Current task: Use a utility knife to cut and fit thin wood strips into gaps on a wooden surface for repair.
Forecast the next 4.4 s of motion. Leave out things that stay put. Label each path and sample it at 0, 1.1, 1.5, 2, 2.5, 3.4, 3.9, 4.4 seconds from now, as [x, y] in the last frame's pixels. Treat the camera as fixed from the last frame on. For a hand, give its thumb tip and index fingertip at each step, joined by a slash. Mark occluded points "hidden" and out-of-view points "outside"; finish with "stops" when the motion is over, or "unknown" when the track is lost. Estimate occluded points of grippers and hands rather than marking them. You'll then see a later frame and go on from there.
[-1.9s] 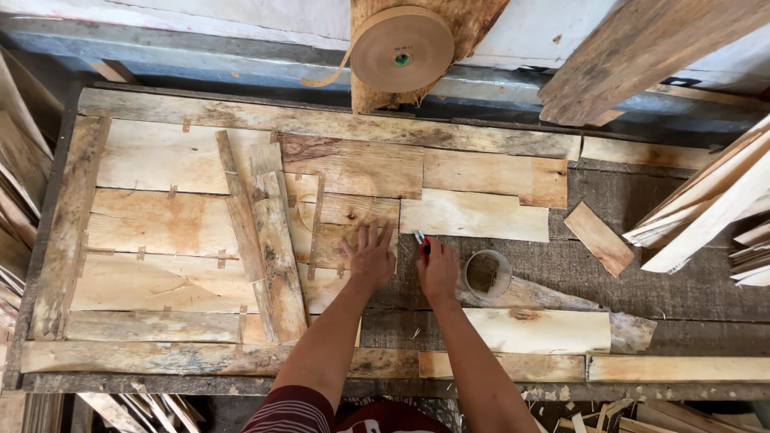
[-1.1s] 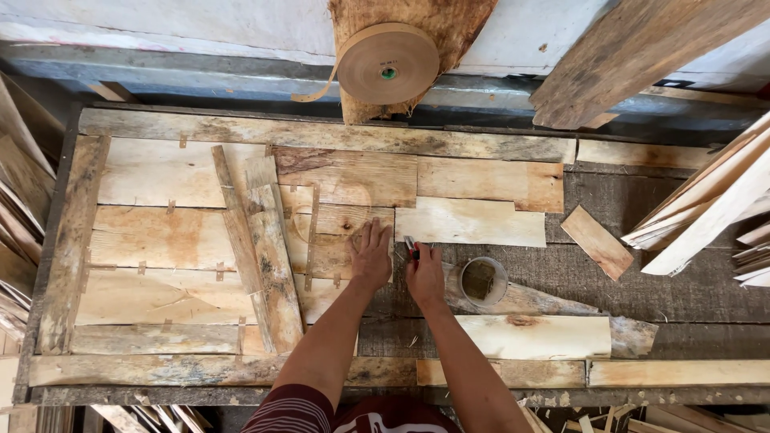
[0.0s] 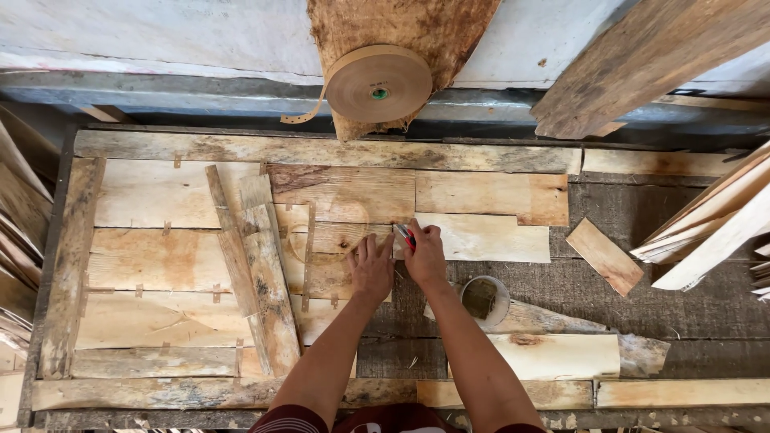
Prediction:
red utility knife: [407, 237] [416, 249] [427, 253] [427, 247] [419, 227] stops
left hand: [391, 261]/[390, 233] [394, 261]/[394, 237] [400, 247]/[398, 219] [402, 242]/[401, 215] stops
right hand: [408, 249]/[414, 218] [415, 258]/[420, 238] [422, 261]/[431, 249] [418, 250]/[431, 237] [418, 243]/[429, 213] [411, 240]/[422, 211] stops

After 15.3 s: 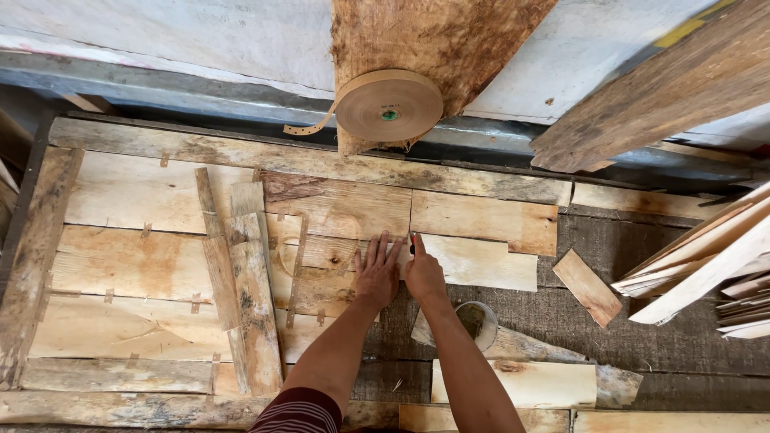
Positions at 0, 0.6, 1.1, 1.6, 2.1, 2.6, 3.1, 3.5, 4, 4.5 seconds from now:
red utility knife: [413, 248] [412, 249] [413, 250] [410, 253] [430, 254] [428, 254] [421, 254] [418, 252] [427, 250] [434, 242]
right hand: [411, 261]/[422, 233] [411, 258]/[418, 232] [411, 261]/[415, 239] [407, 264]/[416, 239] [427, 266]/[438, 239] [427, 268]/[435, 238] [424, 268]/[424, 240] [415, 263]/[418, 240] [434, 256]/[430, 240] [436, 248]/[438, 234]

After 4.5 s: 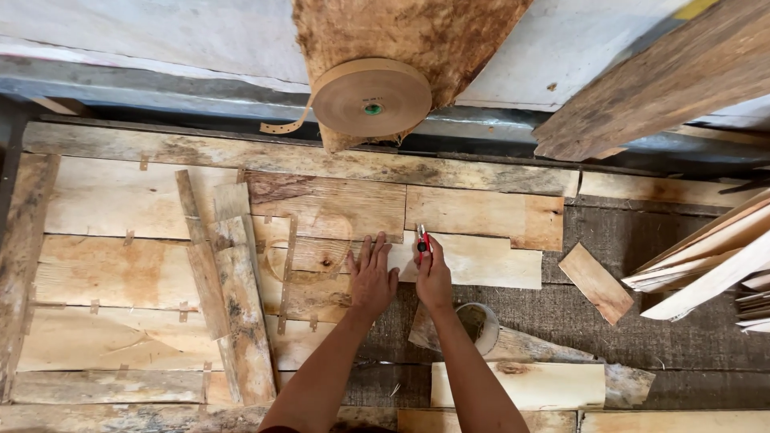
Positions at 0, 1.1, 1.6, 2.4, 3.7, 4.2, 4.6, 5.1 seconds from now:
red utility knife: [422, 244] [423, 243] [419, 243] [415, 261] [422, 268] [422, 255] stops
left hand: [395, 269]/[388, 245] [394, 272]/[401, 237] [392, 273]/[400, 247] [400, 281]/[392, 251] [366, 282]/[378, 252] stops
right hand: [425, 251]/[427, 236] [427, 250]/[428, 236] [421, 251]/[426, 233] [416, 272]/[421, 253] [422, 274]/[425, 255] [422, 264]/[421, 254] stops

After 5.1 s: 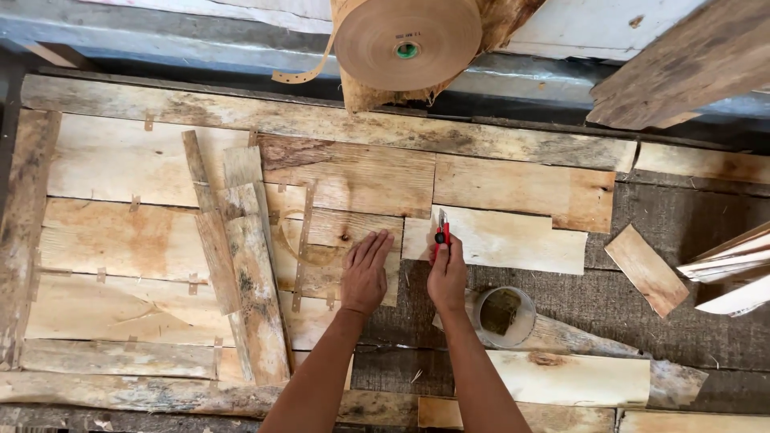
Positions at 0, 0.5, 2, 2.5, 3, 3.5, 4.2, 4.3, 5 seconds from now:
red utility knife: [442, 232] [432, 241] [441, 282] [441, 282] [441, 282] [448, 283] [451, 270] [461, 273] [567, 310]
clear plastic cup with sponge: [505, 315] [505, 315] [508, 324] [478, 313] [366, 287] [343, 282] [334, 280] stops
left hand: [378, 265]/[389, 235] [378, 264]/[390, 238] [428, 334]/[428, 327] [444, 341]/[439, 320] [341, 314]/[333, 291] [376, 335]/[370, 314] [467, 341]/[468, 320] [472, 333]/[474, 311] [497, 331]/[501, 295]
right hand: [443, 244]/[440, 235] [432, 256]/[437, 234] [520, 338]/[543, 321] [507, 327]/[510, 313] [393, 315]/[395, 288] [446, 310]/[454, 290] [455, 278]/[456, 263] [465, 282]/[466, 270] [550, 313]/[562, 304]

